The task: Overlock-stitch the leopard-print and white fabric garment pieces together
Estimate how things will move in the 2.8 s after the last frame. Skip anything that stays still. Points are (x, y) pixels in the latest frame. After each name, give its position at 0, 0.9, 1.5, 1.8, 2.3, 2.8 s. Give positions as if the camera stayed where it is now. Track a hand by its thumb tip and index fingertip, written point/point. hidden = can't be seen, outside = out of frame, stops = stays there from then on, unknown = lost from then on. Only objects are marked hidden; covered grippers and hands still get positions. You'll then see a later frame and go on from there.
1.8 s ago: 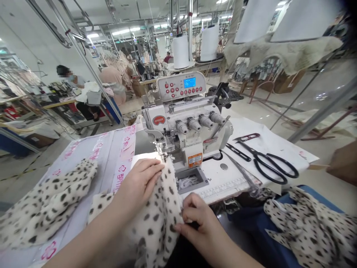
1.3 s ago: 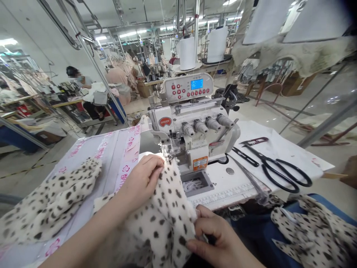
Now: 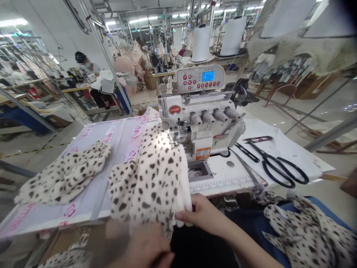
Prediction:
leopard-print and white fabric garment: (153, 182) (136, 222) (144, 259) (146, 251) (147, 255) (148, 247)
left hand: (167, 251)/(168, 250) outside/(112, 267) outside outside outside outside
right hand: (176, 217)/(177, 213) outside outside outside outside outside

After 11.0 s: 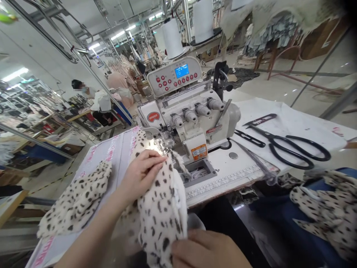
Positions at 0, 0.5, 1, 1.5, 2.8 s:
leopard-print and white fabric garment: (157, 201) (158, 199) (151, 192) (153, 192) (156, 198)
left hand: (161, 164)/(168, 158) (159, 170)/(170, 163) (167, 176)/(159, 181) (172, 171)/(170, 179) (169, 166)/(168, 165)
right hand: (175, 251)/(170, 252) (174, 243)/(175, 256) (150, 249)/(152, 261) (169, 236)/(158, 246) (163, 242)/(165, 252)

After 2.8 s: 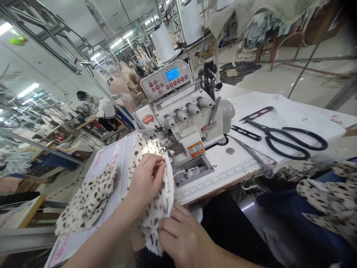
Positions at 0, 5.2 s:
leopard-print and white fabric garment: (153, 194) (148, 180)
right hand: (160, 232)/(163, 242) (173, 210)/(168, 215)

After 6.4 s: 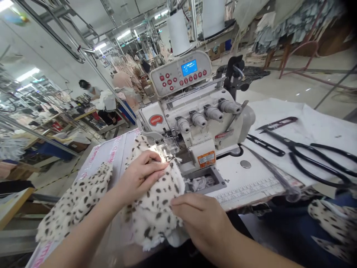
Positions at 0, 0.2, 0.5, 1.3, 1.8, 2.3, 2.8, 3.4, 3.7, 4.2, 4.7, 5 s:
leopard-print and white fabric garment: (157, 195) (160, 194) (158, 192) (152, 191) (153, 191) (162, 186) (163, 187) (149, 174) (151, 179) (156, 180) (152, 176) (152, 175)
left hand: (161, 173)/(170, 168) (163, 180)/(170, 171) (152, 175)/(155, 163) (155, 167)/(160, 162) (159, 173)/(161, 162) (154, 182)/(161, 172) (155, 180)/(166, 177) (162, 186)/(174, 173) (163, 175)/(173, 169) (155, 204)/(160, 191) (164, 192)/(167, 178) (169, 193)/(176, 184)
right hand: (182, 210)/(171, 217) (185, 211)/(169, 215) (192, 218)/(170, 218) (185, 200)/(166, 199) (186, 197)/(168, 195) (178, 197)/(178, 183) (163, 205)/(162, 204) (171, 201)/(173, 206) (172, 193)/(172, 196) (176, 196)/(175, 202) (168, 207)/(164, 200) (170, 204)/(166, 199)

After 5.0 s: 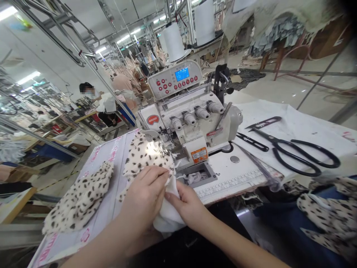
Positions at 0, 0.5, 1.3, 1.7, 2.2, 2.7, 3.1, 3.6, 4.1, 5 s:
leopard-print and white fabric garment: (150, 167) (148, 166) (148, 166) (153, 175) (144, 180) (148, 180) (152, 172) (150, 170) (150, 176) (151, 173)
left hand: (164, 182)/(171, 175) (166, 184)/(171, 176) (168, 171)/(169, 170) (149, 191)/(140, 182) (138, 226)/(144, 221) (160, 216)/(169, 212) (160, 186)/(168, 173) (167, 183)/(172, 175) (161, 175)/(166, 164) (166, 172)/(167, 163)
right hand: (166, 193)/(162, 189) (168, 188)/(163, 182) (168, 177)/(168, 184) (173, 191)/(172, 195) (143, 204)/(136, 199) (178, 188)/(166, 182) (177, 185)/(174, 175) (174, 188)/(181, 195) (169, 182)/(173, 188) (171, 185)/(171, 190)

